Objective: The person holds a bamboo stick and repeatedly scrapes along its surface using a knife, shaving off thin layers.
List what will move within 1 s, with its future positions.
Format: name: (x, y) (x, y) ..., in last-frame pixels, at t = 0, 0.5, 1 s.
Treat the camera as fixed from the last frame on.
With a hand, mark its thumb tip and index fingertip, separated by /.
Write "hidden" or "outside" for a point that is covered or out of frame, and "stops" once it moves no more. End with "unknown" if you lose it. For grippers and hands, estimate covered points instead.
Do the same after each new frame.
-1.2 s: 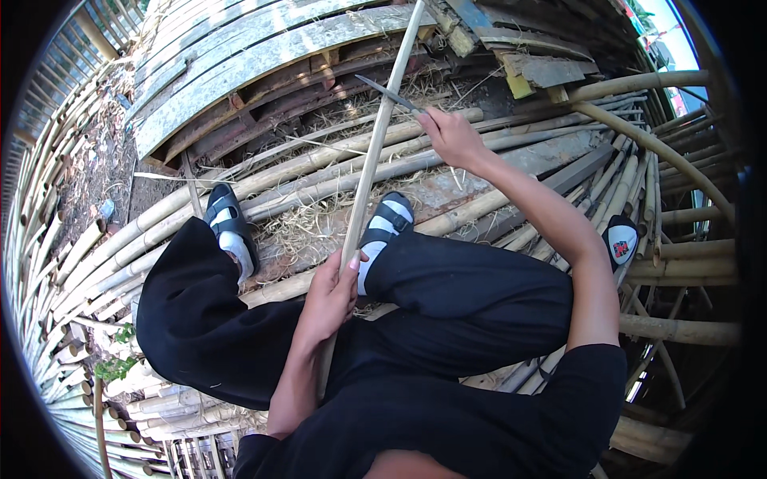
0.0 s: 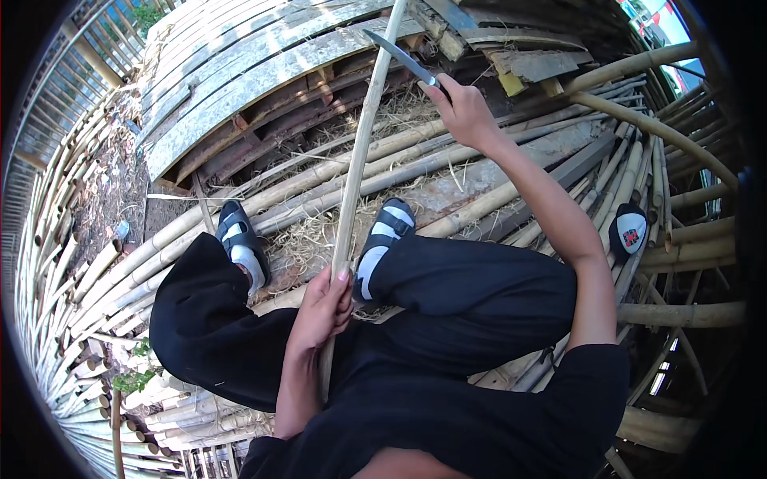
long pale bamboo stick: (352, 192) (355, 194) (353, 209)
steel-bladed knife: (416, 68) (384, 104) (420, 71)
right hand: (429, 82)/(440, 88) (398, 110)/(419, 119) (438, 88)/(461, 94)

